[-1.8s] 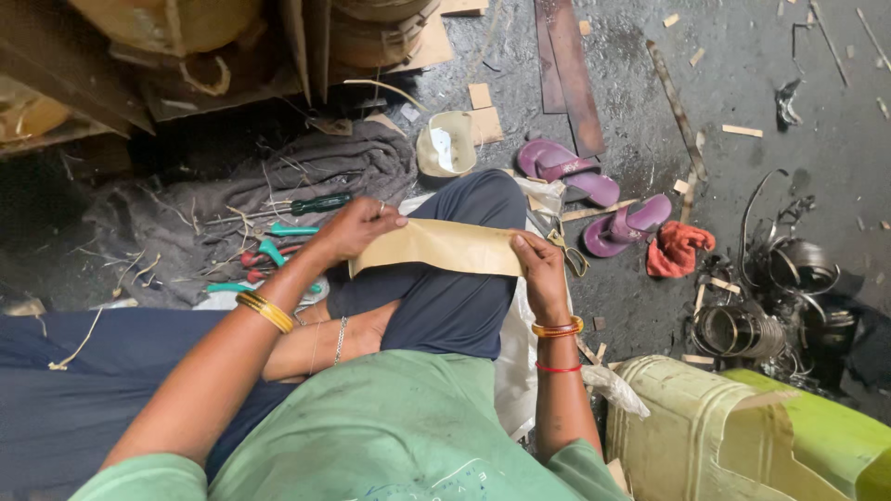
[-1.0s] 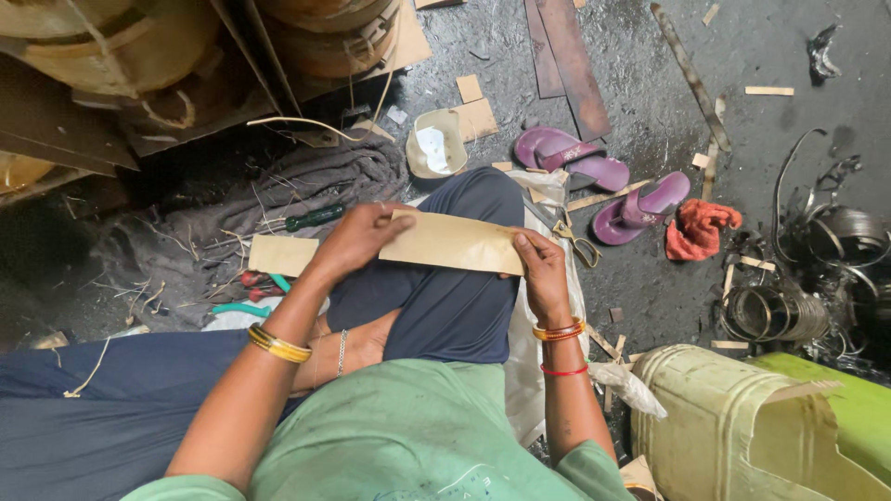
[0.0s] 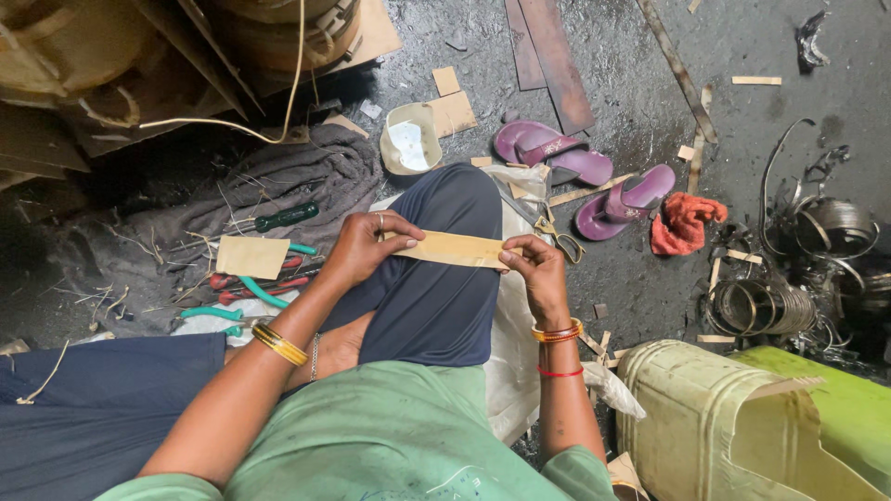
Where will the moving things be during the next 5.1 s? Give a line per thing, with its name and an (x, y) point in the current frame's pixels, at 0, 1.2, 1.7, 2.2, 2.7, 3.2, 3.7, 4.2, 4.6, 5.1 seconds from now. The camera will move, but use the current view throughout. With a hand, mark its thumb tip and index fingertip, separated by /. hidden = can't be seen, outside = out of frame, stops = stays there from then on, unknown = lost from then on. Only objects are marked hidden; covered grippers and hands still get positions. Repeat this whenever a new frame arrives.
long brown paper strip: (452, 249) (463, 247) (466, 245) (473, 247) (492, 239) (317, 298) (220, 321) (217, 298) (307, 306) (338, 291)
left hand: (413, 243)/(420, 232) (406, 248)/(423, 240) (418, 250)/(427, 244) (428, 258)/(435, 251) (428, 275)/(418, 265) (266, 354)/(272, 338) (188, 376)/(226, 336) (206, 317)/(230, 303) (293, 237)/(291, 203) (332, 215)/(331, 182)
right hand: (501, 254)/(504, 245) (528, 254)/(519, 247) (531, 243)/(522, 240) (527, 208)/(541, 178) (411, 225)/(418, 179) (447, 190)/(469, 146) (410, 189)/(418, 136) (407, 185)/(408, 140) (383, 240)/(379, 211) (373, 220)/(337, 202)

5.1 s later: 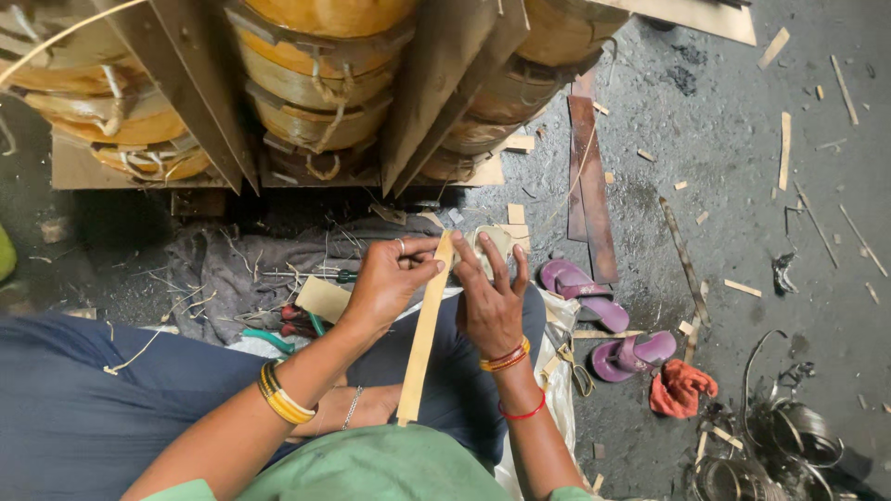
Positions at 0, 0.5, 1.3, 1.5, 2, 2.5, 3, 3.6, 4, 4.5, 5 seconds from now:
long brown paper strip: (425, 328) (470, 262) (476, 231) (477, 222) (480, 202) (483, 182) (481, 180) (464, 203) (499, 149) (490, 199) (500, 196)
left hand: (444, 267)/(446, 244) (471, 220)/(466, 187) (470, 189)/(464, 176) (464, 196)/(458, 200) (468, 199)/(464, 187) (464, 191)/(462, 182) (469, 184)/(472, 167) (471, 179)/(468, 170) (476, 170)/(481, 159) (461, 186)/(468, 174) (468, 181)/(468, 172)
right hand: (474, 279)/(458, 257) (492, 214)/(482, 212) (481, 187)/(477, 170) (486, 187)/(478, 174) (486, 182)/(482, 177) (494, 191)/(487, 182) (489, 183)/(486, 192) (494, 184)/(491, 157) (491, 187)/(505, 169) (499, 226)/(498, 230) (530, 171)/(494, 177)

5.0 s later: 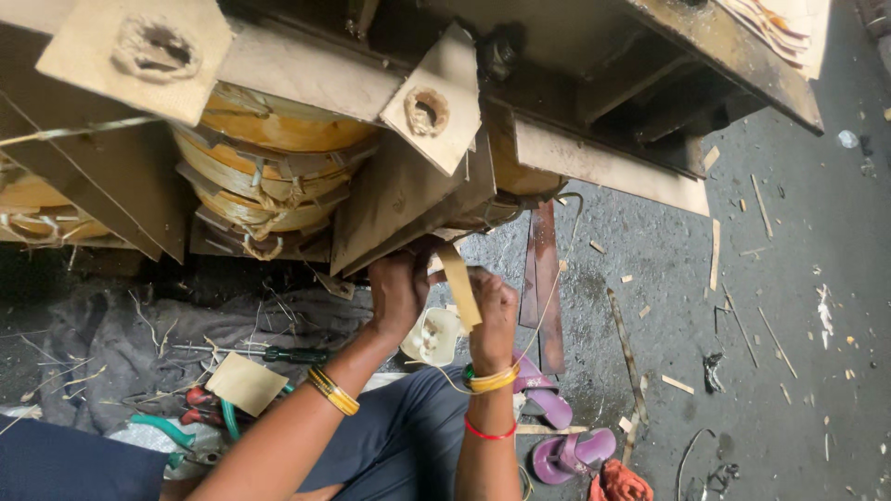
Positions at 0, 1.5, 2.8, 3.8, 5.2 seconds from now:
long brown paper strip: (458, 284) (457, 265) (476, 252) (487, 227) (483, 224)
left hand: (427, 258)/(430, 248) (436, 268)/(432, 253) (453, 259)/(461, 244) (462, 242)/(456, 237) (464, 247)/(462, 246)
right hand: (492, 269)/(455, 266) (462, 285)/(453, 293) (476, 272)/(487, 261) (468, 269)/(486, 215) (484, 250)/(499, 229)

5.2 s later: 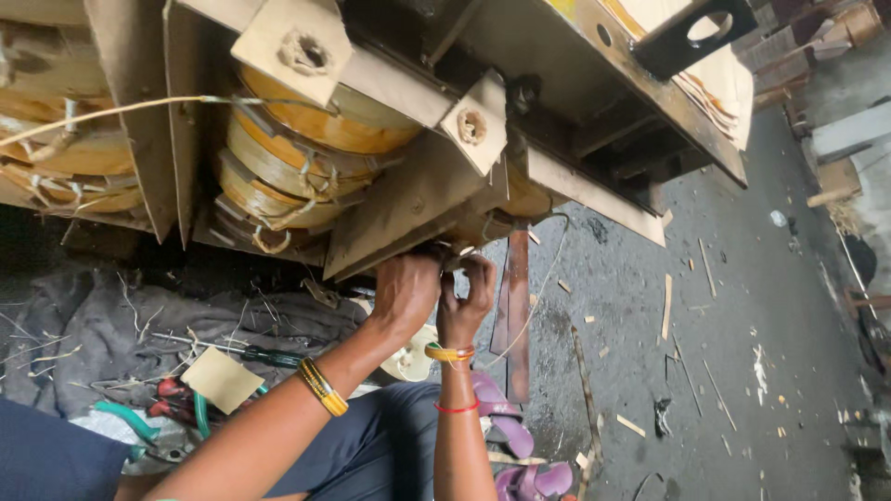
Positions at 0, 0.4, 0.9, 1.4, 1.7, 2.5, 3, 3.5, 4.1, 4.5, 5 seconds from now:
long brown paper strip: (454, 256) (461, 269) (465, 288) (463, 285) (461, 270) (463, 253) (453, 263) (458, 262) (459, 284) (461, 287) (465, 276)
left hand: (433, 276)/(432, 275) (432, 283)/(437, 270) (432, 279)/(438, 271) (428, 272)/(442, 261) (440, 280)/(451, 260) (440, 271)/(438, 269) (437, 271)/(430, 271) (426, 272)/(413, 274) (407, 268)/(395, 269) (434, 274)/(436, 265) (440, 270)/(433, 267)
right hand: (452, 280)/(468, 262) (447, 283)/(481, 258) (450, 300)/(468, 295) (475, 307)/(467, 313) (477, 278)/(465, 281) (450, 287)/(470, 250) (441, 278)/(460, 256) (477, 298)/(500, 279) (508, 303)/(497, 287) (472, 299)/(466, 293) (474, 295)/(473, 299)

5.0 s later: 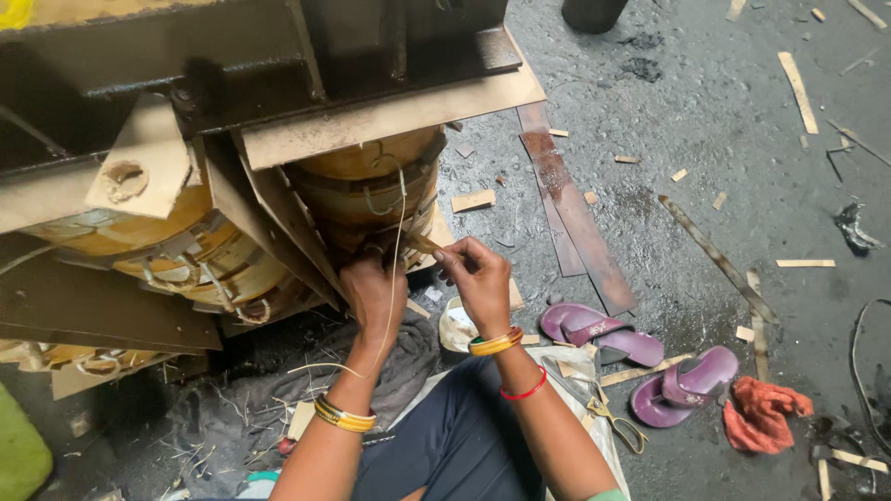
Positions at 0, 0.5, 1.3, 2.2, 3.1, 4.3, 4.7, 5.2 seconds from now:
left hand: (396, 257)/(393, 257) (406, 262)/(406, 262) (403, 257)/(400, 262) (416, 261)/(416, 265) (416, 255)/(407, 268) (422, 266)/(409, 251) (411, 264)/(397, 270) (412, 265)/(404, 237)
right hand: (438, 256)/(443, 259) (414, 252)/(413, 260) (419, 268)/(408, 225) (430, 247)/(423, 253) (435, 247)/(431, 231) (430, 274)/(421, 241) (479, 329)/(477, 299) (478, 364)/(485, 341)

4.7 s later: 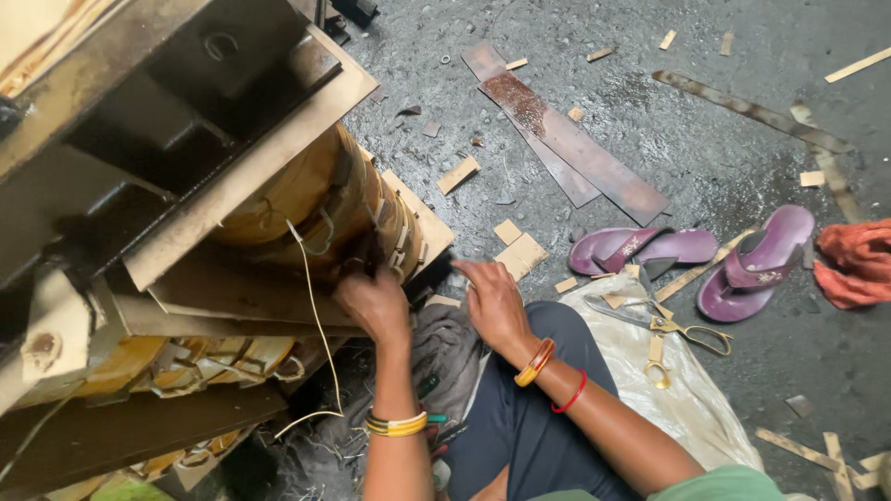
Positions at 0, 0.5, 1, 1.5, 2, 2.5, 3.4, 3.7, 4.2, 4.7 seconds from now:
left hand: (379, 258)/(372, 268) (382, 258)/(366, 235) (394, 248)/(391, 239) (398, 236)/(396, 227) (381, 242)/(384, 225) (358, 249)/(361, 261) (344, 251)/(345, 249) (369, 251)/(372, 259) (373, 258)/(377, 253) (375, 254)/(381, 256)
right hand: (471, 295)/(457, 266) (496, 324)/(496, 300) (499, 316)/(498, 297) (402, 279)/(381, 257) (386, 245)/(363, 240) (349, 249)/(319, 252) (375, 239)/(354, 245) (358, 226)/(339, 232) (368, 239)/(346, 241) (361, 221)/(342, 223)

